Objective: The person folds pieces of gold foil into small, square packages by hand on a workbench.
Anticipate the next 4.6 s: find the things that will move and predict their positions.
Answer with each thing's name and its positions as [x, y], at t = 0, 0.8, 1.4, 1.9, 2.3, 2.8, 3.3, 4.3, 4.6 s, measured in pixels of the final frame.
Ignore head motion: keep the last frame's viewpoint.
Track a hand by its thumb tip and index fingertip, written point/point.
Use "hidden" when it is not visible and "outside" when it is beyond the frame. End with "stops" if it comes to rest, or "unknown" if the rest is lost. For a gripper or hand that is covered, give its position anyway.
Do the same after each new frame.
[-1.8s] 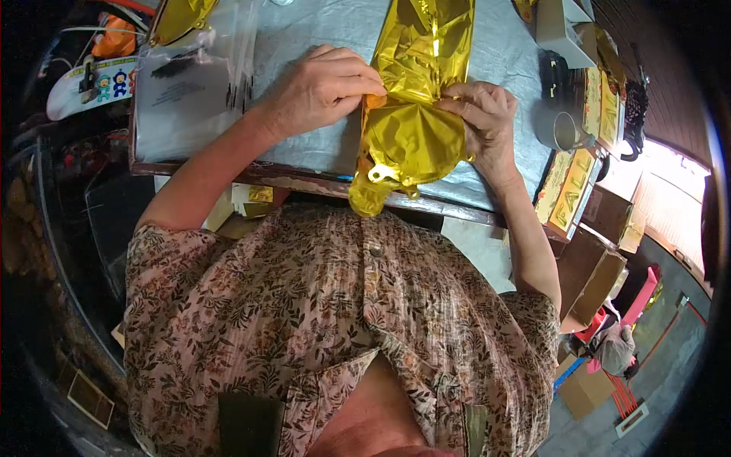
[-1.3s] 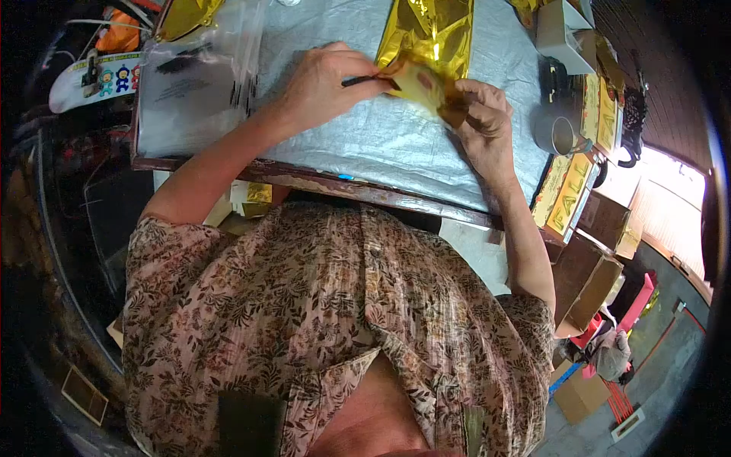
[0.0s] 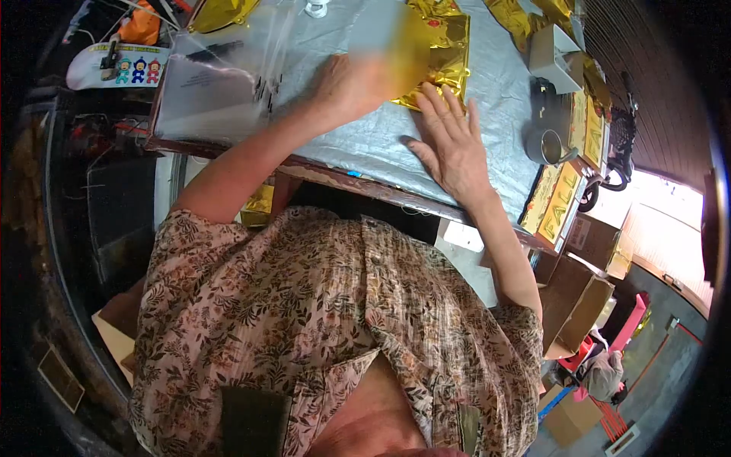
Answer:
gold foil balloon: [434, 59] [428, 53] [432, 47] [438, 56] [393, 93] [380, 94] stops
left hand: [398, 88]/[383, 74] [415, 52]/[394, 37] [396, 110]/[403, 100] [371, 67]/[389, 62] [396, 33]/[404, 35] [392, 40]/[415, 35] [409, 56]/[415, 37] [407, 64]/[416, 40] [402, 53]/[405, 24]
right hand: [411, 144]/[423, 94] [405, 143]/[413, 92] [419, 126]/[416, 91] [452, 26]/[438, 4] [442, 151]/[434, 129] [435, 69]/[428, 75] [419, 65]/[425, 80] [423, 58]/[421, 45] [420, 61]/[419, 50]

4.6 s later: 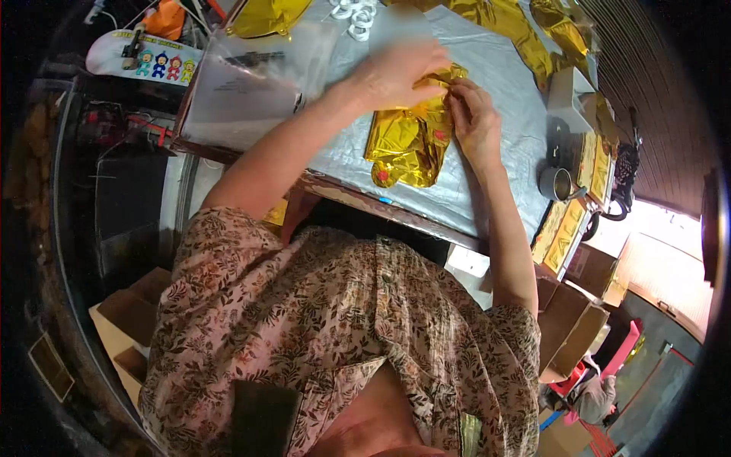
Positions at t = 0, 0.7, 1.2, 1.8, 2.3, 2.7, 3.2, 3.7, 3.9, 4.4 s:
left hand: [440, 89]/[446, 60] [411, 89]/[426, 64] [363, 97]/[402, 87] [369, 102]/[417, 108] [377, 124]/[411, 124] [362, 116]/[396, 119] [401, 123]/[440, 112] [396, 126]/[428, 119] [395, 125]/[426, 117] [399, 123]/[425, 106]
right hand: [454, 97]/[454, 87] [451, 102]/[450, 87] [447, 109]/[452, 87] [448, 109]/[455, 87] [448, 107]/[453, 86] [447, 108]/[453, 86] [448, 108]/[453, 86] [466, 114]/[464, 94] [466, 139]/[462, 119] [457, 136]/[450, 124]

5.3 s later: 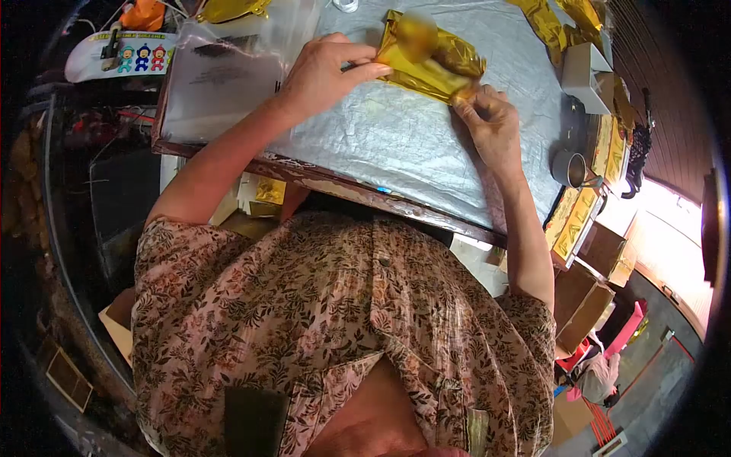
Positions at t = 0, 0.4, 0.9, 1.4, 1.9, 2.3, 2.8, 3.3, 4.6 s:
gold foil balloon: [429, 59] [433, 55] [434, 62] [430, 61] [428, 63] [429, 65] [431, 66] [431, 84] [453, 98]
left hand: [378, 72]/[373, 60] [388, 70]/[376, 51] [384, 74]/[375, 59] [385, 81]/[370, 68] [390, 79]/[383, 51] [392, 80]/[386, 53] [388, 81]/[388, 52] [380, 107]/[389, 76] [447, 160]/[472, 126]
right hand: [457, 104]/[458, 102] [452, 100]/[459, 104] [451, 112]/[460, 110] [452, 106]/[461, 109] [450, 104]/[464, 107] [460, 97]/[470, 107] [451, 105]/[467, 102] [460, 140]/[467, 123] [483, 127]/[483, 113]

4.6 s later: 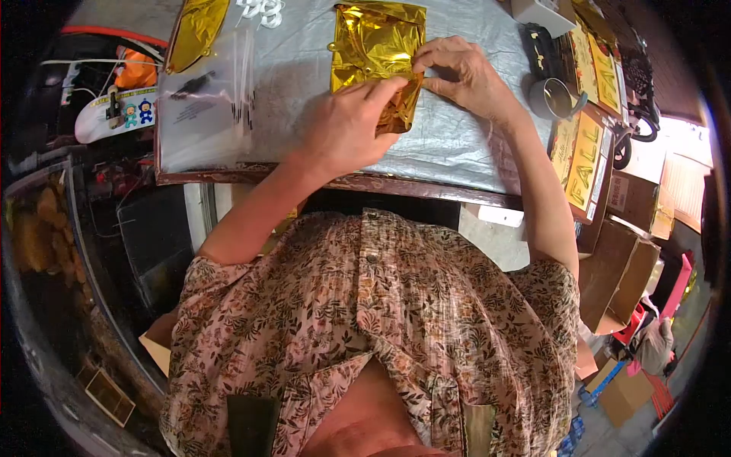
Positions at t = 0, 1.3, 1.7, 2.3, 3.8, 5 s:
gold foil balloon: [378, 63] [380, 59] [382, 50] [372, 43] [362, 43] [365, 51]
left hand: [391, 123]/[402, 81] [380, 74]/[371, 75] [377, 78]/[367, 71] [378, 82]/[370, 84] [335, 82]/[334, 72] [352, 53]/[361, 18]
right hand: [427, 82]/[420, 68] [417, 73]/[421, 68] [414, 74]/[410, 66] [420, 81]/[411, 71] [414, 76]/[414, 68] [408, 78]/[411, 75]

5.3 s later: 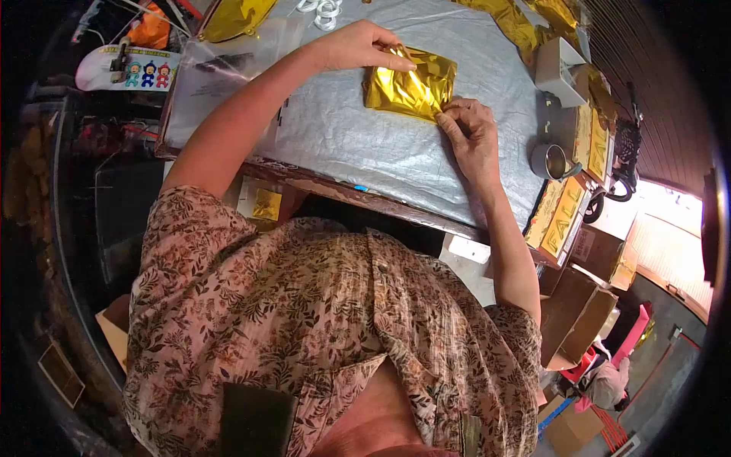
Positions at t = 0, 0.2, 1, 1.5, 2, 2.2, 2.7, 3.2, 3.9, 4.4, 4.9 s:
gold foil balloon: [411, 82] [412, 83] [412, 84] [414, 84] [411, 84] [412, 83] [411, 84] [416, 80] [413, 118] [419, 165] [422, 185]
left hand: [405, 70]/[405, 62] [410, 66]/[403, 64] [419, 71]/[414, 58] [414, 73]/[402, 59] [414, 74]/[401, 56] [413, 65]/[399, 55] [393, 74]/[409, 45] [374, 107]/[378, 102] [389, 97]/[413, 92] [398, 157]/[420, 148] [396, 177]/[412, 166]
right hand: [441, 119]/[443, 116] [441, 118]/[443, 116] [441, 117]/[444, 117] [438, 120]/[449, 124] [407, 148]/[420, 100] [407, 148]/[421, 100] [407, 148]/[419, 100] [415, 135]/[423, 100] [444, 142]/[435, 135] [465, 164]/[457, 155] [482, 188]/[467, 182]

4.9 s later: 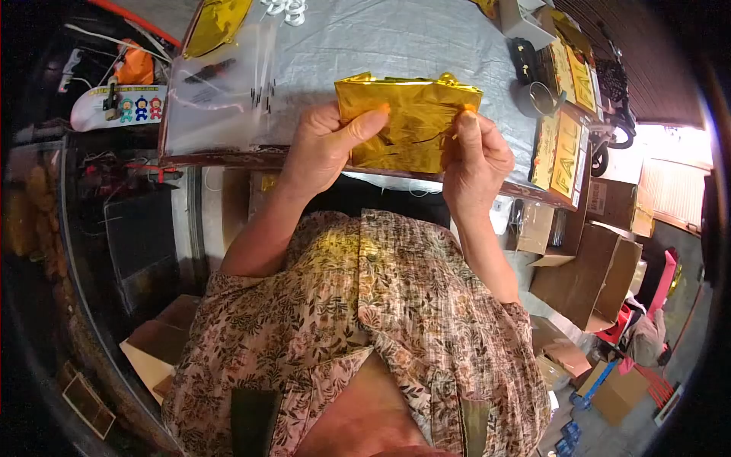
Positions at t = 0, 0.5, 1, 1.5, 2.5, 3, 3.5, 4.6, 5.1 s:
gold foil balloon: [407, 123] [420, 134] [417, 142] [417, 142] [403, 140] [406, 138] [405, 137] [397, 131] [396, 132]
left hand: [378, 116]/[391, 106] [404, 150]/[403, 134] [402, 153]/[405, 131] [397, 155]/[400, 131] [398, 129]/[407, 120] [400, 128]/[413, 104] [396, 121]/[410, 101] [395, 126]/[405, 96] [394, 126]/[404, 97]
right hand: [465, 115]/[451, 116] [458, 146]/[486, 100] [457, 154]/[470, 133] [453, 164]/[460, 138] [447, 124]/[446, 114] [461, 107]/[451, 95] [447, 130]/[448, 100] [440, 134]/[442, 116] [442, 124]/[443, 96]

